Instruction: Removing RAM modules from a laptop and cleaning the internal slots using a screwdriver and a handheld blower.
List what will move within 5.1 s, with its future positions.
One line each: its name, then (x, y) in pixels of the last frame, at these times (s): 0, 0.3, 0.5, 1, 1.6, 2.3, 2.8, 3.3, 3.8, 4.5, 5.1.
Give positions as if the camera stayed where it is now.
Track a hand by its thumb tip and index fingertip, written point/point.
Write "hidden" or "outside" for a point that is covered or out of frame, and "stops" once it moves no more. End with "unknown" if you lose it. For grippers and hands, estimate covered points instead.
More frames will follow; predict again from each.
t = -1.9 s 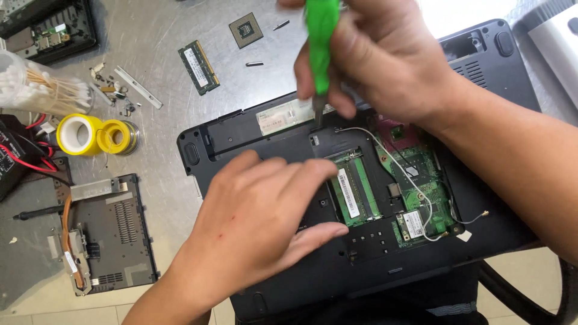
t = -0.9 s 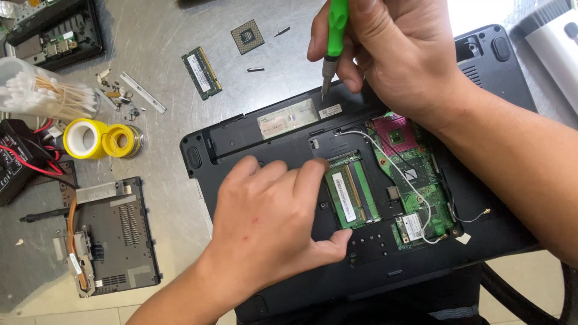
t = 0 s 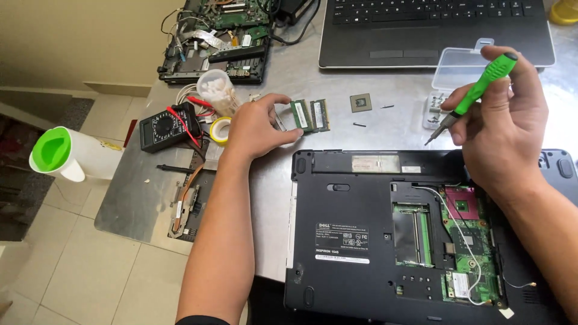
green-handled screwdriver: (472, 96) (471, 97) (470, 92) (399, 131) (398, 139) (409, 139) stops
left hand: (299, 133)/(289, 106) (297, 135)/(289, 106) (294, 132)/(287, 91) (333, 140)/(332, 117) (347, 144)/(347, 115) (366, 164)/(370, 145) (399, 207)/(405, 180) stops
right hand: (499, 73)/(483, 58) (496, 74)/(481, 56) (486, 80)/(479, 57) (393, 139)/(399, 127) (396, 130)/(397, 113) outside (385, 272)/(401, 251) (398, 291)/(415, 277) (397, 286)/(417, 285) (426, 278)/(440, 283) (402, 264)/(420, 272)

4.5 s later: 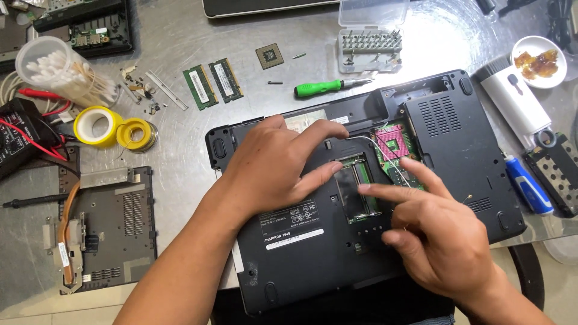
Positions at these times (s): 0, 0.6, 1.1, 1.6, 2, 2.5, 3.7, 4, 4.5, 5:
white handheld cleaning brush: (516, 104) (516, 104) (516, 104) (520, 96) outside (378, 203) (375, 203) (370, 212) (377, 226) (417, 241)
right hand: (386, 233)/(397, 231) (359, 225)/(377, 227) (466, 185)/(460, 176) (516, 131)/(552, 102) outside (384, 236)/(365, 175) (374, 231)/(350, 182) (371, 235)/(336, 194) (379, 259)/(344, 205) (430, 290)/(427, 233)

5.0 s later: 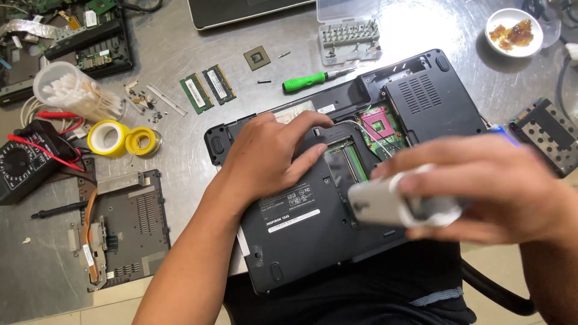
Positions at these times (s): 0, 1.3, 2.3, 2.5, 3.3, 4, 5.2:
white handheld cleaning brush: (397, 200) (487, 131) (462, 154) (465, 151) (472, 182) (451, 167) (495, 99)
left hand: (324, 147)/(326, 126) (322, 150)/(327, 130) (323, 151)/(327, 133) (323, 151)/(327, 133) (324, 151)/(328, 134) (323, 152)/(327, 135) (323, 156)/(328, 140)
right hand: (414, 243)/(404, 190) (494, 147)/(511, 91) (475, 185)/(455, 132) (477, 195)/(459, 140) (488, 208)/(453, 154) (455, 190)/(444, 155) (512, 131)/(546, 64)

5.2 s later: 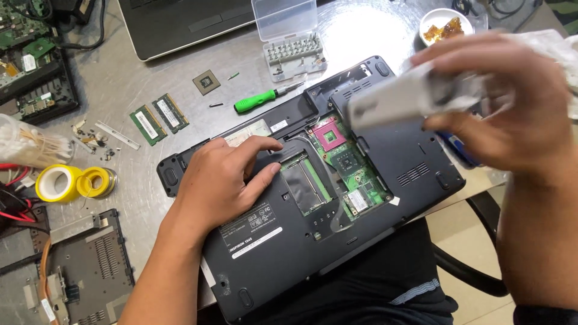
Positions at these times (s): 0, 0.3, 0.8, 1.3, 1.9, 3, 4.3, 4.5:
white handheld cleaning brush: (406, 97) (452, 68) (435, 81) (423, 71) (410, 62) stops
black Dell laptop with open underside: (312, 183) (312, 183) (312, 183) (312, 183) (312, 183) (314, 169) (306, 168) (306, 170)
left hand: (275, 167)/(277, 151) (275, 168)/(278, 150) (275, 167)/(278, 148) (274, 163)/(278, 145) (280, 161)/(285, 147) (320, 282)/(292, 214) (249, 277)/(182, 255) (251, 279)/(183, 255)
right hand: (430, 124)/(445, 61) (469, 100)/(506, 78) (442, 106)/(465, 108) (429, 115)/(444, 103) (430, 112)/(434, 74) (435, 112)/(436, 87) (401, 197)/(400, 159) (410, 202)/(410, 159)

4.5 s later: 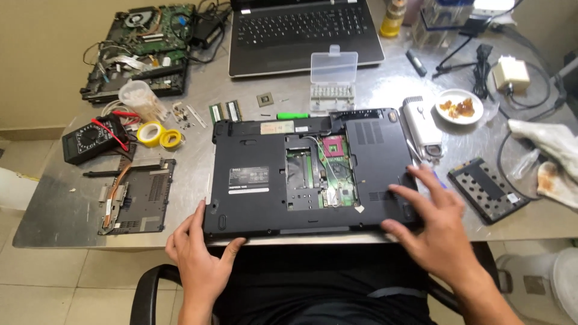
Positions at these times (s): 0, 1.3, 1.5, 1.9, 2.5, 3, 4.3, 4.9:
blue-handled screwdriver: (436, 179) (396, 151) (373, 153) (368, 155) (343, 147) (318, 147) (332, 141) (338, 139)
left hand: (242, 237)/(204, 202) (341, 239)/(332, 214) (339, 238)/(331, 215) (339, 235)/(332, 212) (341, 237)/(333, 213) (341, 238)/(333, 214) (345, 239)/(335, 215) (346, 240)/(336, 215)
right hand: (386, 225)/(394, 188) (429, 153)/(451, 133) (393, 149)/(427, 120) (391, 154)/(419, 129) (363, 151)/(375, 117) (329, 142)/(337, 116) (337, 150)/(346, 117) (354, 131)/(351, 104)

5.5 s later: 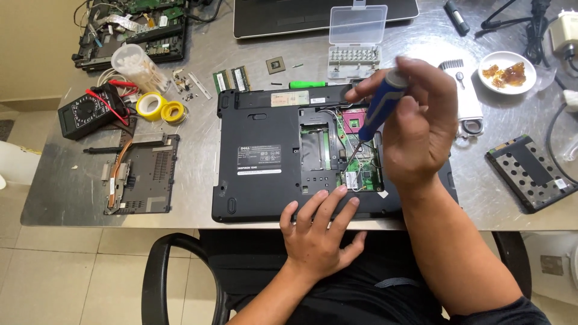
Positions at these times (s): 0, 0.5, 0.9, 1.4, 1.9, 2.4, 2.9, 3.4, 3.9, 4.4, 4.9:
blue-handled screwdriver: (375, 119) (371, 118) (366, 119) (374, 120) (382, 120) (375, 121) (376, 121) (386, 119) (421, 104) (422, 100) (433, 96)
left hand: (365, 228)/(355, 201) (365, 227)/(355, 201) (365, 227)/(355, 201) (365, 228)/(355, 201) (365, 228)/(355, 201) (365, 228)/(355, 201) (365, 228)/(355, 201) (364, 228)/(354, 202) (356, 230)/(337, 196) (332, 177)/(311, 145) (311, 152)/(296, 116)
right hand: (401, 100)/(403, 63) (387, 103)/(401, 63) (382, 108)/(403, 53) (392, 113)/(399, 69) (407, 101)/(416, 66) (395, 112)/(407, 74) (397, 103)/(407, 66) (415, 97)/(426, 59) (476, 65)/(496, 43) (486, 54)/(492, 47) (504, 56)/(512, 48)

